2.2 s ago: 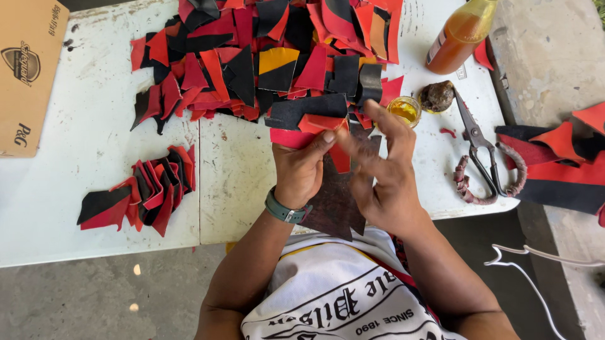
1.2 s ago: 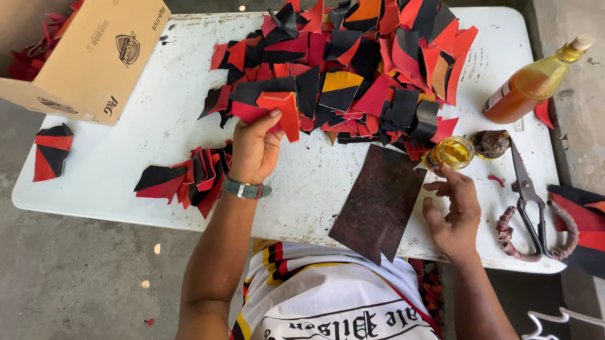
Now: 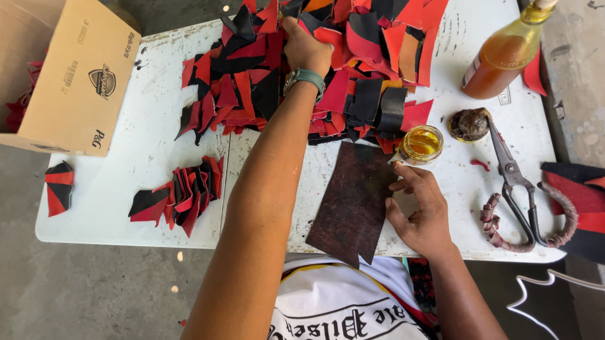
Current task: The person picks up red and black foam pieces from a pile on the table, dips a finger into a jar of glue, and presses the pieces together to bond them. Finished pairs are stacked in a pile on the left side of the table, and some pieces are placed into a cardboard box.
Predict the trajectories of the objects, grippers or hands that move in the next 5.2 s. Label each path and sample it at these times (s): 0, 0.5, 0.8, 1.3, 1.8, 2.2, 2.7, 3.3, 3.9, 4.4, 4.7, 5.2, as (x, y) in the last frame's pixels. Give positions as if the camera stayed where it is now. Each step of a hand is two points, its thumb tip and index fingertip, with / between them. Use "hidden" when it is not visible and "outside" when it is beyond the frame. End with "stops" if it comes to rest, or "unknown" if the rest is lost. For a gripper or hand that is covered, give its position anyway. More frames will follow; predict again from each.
black and crimson foam piece: (148, 206) (148, 206) (148, 206) (160, 198) (148, 192) (166, 186) (167, 188) (259, 214) (280, 197) (286, 210) (276, 195) (305, 188)
small orange-red foam strip: hidden hidden hidden hidden (65, 219) (65, 219) (65, 219) (65, 219) (65, 219) (68, 183) (211, 192) (257, 179)
left hand: (328, 46)/(292, 20) (310, 21)/outside (182, 88)/(170, 78) (121, 207)/(116, 202) (121, 216)/(120, 212) (159, 204)/(142, 192) (147, 199)/(133, 195) (198, 205)/(191, 196) (134, 180)/(143, 160) (118, 153)/(111, 153) (260, 175)/(254, 167) (287, 186)/(298, 165)
right hand: (390, 203)/(398, 164) (387, 205)/(391, 169) (372, 202)/(375, 170) (323, 205)/(320, 177) (322, 208)/(319, 179) (321, 208)/(318, 181) (323, 208)/(319, 182) (246, 216)/(253, 163) (266, 198)/(273, 155) (268, 211)/(274, 159) (266, 197)/(274, 144) (299, 180)/(323, 131)

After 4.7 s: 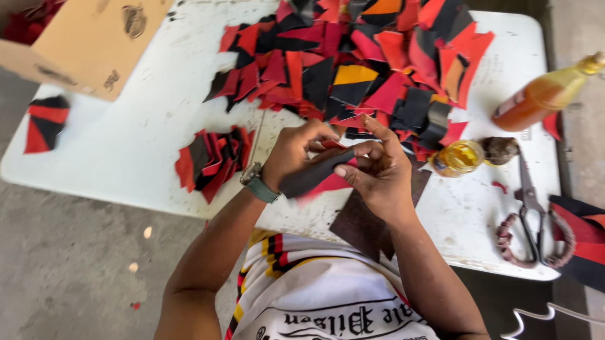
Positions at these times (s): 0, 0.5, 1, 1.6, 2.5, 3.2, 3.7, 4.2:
black and crimson foam piece: (319, 177) (355, 174) (363, 165) (369, 165) (394, 127) (402, 139) (398, 149) (388, 216)
small orange-red foam strip: (331, 145) (380, 143) hidden hidden hidden hidden hidden (410, 202)
left hand: (333, 150)/(331, 140) (365, 164)/(378, 147) (363, 156)/(368, 130) (370, 153)/(366, 141) (410, 135)/(402, 121) (411, 158)/(411, 140) (412, 171)/(415, 150) (373, 206)/(390, 203)
right hand: (339, 171)/(364, 120) (371, 162)/(407, 120) (405, 169)/(422, 134) (392, 168)/(413, 134) (408, 158)/(467, 136) (445, 155)/(481, 122) (444, 159)/(470, 126) (457, 185)/(462, 153)

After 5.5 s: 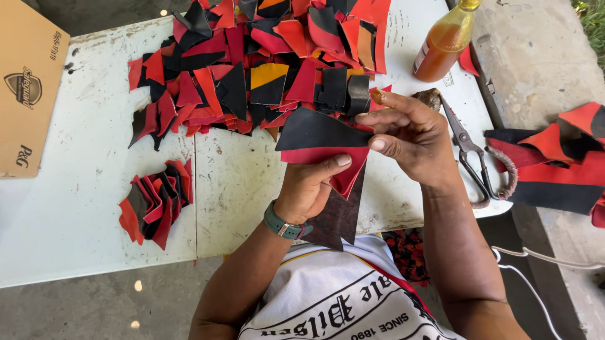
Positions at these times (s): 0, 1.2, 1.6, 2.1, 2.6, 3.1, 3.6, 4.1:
black and crimson foam piece: (323, 144) (311, 133) (312, 136) (310, 137) (307, 139) (304, 140) (285, 141) (290, 140)
left hand: (343, 161)/(337, 133) (326, 138)/(332, 130) (323, 141)/(330, 138) (314, 145)/(320, 150) (311, 146)/(317, 153) (309, 144)/(322, 149) (294, 145)/(300, 150) (301, 144)/(308, 139)
right hand: (373, 143)/(380, 95) (373, 147)/(384, 102) (356, 165)/(356, 119) (353, 159)/(356, 116) (347, 177)/(348, 135) (342, 182)/(341, 145) (397, 152)/(390, 118) (411, 145)/(395, 116)

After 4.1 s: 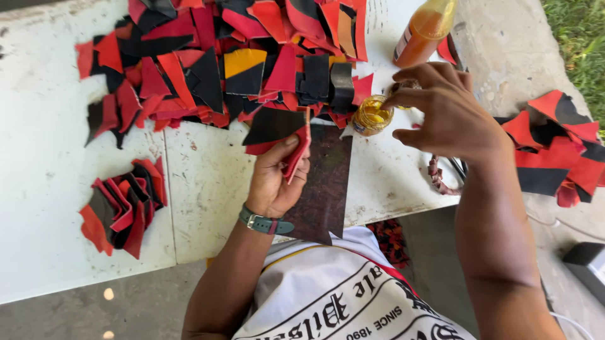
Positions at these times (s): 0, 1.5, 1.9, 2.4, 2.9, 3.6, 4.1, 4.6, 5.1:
black and crimson foam piece: (279, 134) (306, 123) (303, 123) (303, 124) (300, 121) (300, 125) (299, 115) (294, 110) (293, 112)
left hand: (291, 138)/(298, 133) (315, 130)/(328, 125) (314, 130)/(324, 125) (314, 131)/(323, 125) (322, 134)/(315, 110) (316, 139)/(317, 116) (319, 127)/(314, 107) (315, 114)/(313, 106) (315, 120)/(306, 104)
right hand: (403, 137)/(387, 108) (358, 173)/(356, 133) (356, 170)/(353, 142) (352, 164)/(350, 128) (338, 155)/(373, 109) (346, 170)/(350, 123) (337, 159)/(369, 110) (333, 138)/(367, 102) (345, 189)/(348, 145)

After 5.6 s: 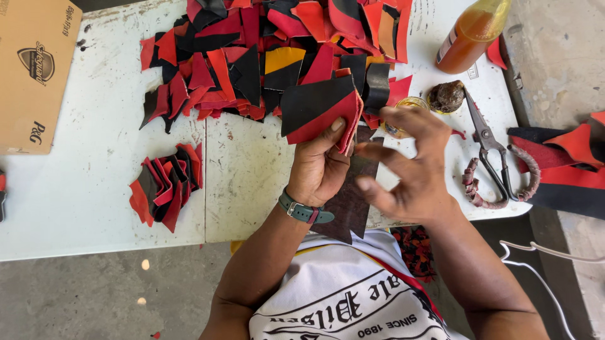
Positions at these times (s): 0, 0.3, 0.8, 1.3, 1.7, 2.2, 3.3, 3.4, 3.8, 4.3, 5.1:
black and crimson foam piece: (321, 110) (320, 113) (304, 115) (309, 117) (307, 117) (314, 118) (335, 119) (333, 120) (319, 121) (309, 129) (309, 128)
left hand: (337, 123)/(336, 113) (336, 124)/(333, 110) (325, 125)/(315, 104) (329, 127)/(320, 110) (326, 128)/(319, 110) (333, 128)/(325, 108) (346, 132)/(348, 121) (346, 130)/(347, 118) (343, 131)/(331, 108) (338, 134)/(329, 119) (331, 140)/(322, 118)
right hand: (356, 179)/(362, 145) (357, 182)/(358, 136) (421, 137)/(423, 120) (415, 138)/(414, 122) (415, 147)/(405, 127) (426, 144)/(409, 113) (381, 188)/(366, 159) (380, 194)/(366, 164) (370, 196)/(359, 168) (362, 193)/(359, 157) (360, 221)/(346, 184)

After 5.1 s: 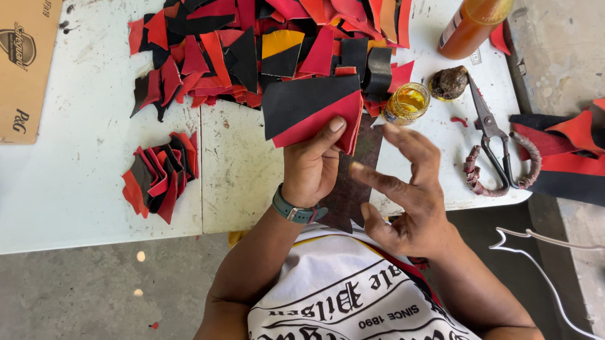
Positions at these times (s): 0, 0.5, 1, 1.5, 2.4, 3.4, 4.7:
black and crimson foam piece: (312, 111) (323, 123) (322, 122) (309, 119) (325, 123) outside (327, 169)
left hand: (336, 125)/(326, 102) (330, 141)/(345, 132) (331, 140)/(342, 131) (325, 128)/(322, 110) (331, 136)/(347, 132) (264, 2)/outside (314, 94)/(356, 131)
right hand: (367, 207)/(353, 169) (376, 178)/(367, 142) (372, 176)/(366, 142) (354, 202)/(339, 163) (383, 154)/(377, 113) (378, 165)/(378, 133) (381, 177)/(402, 147)

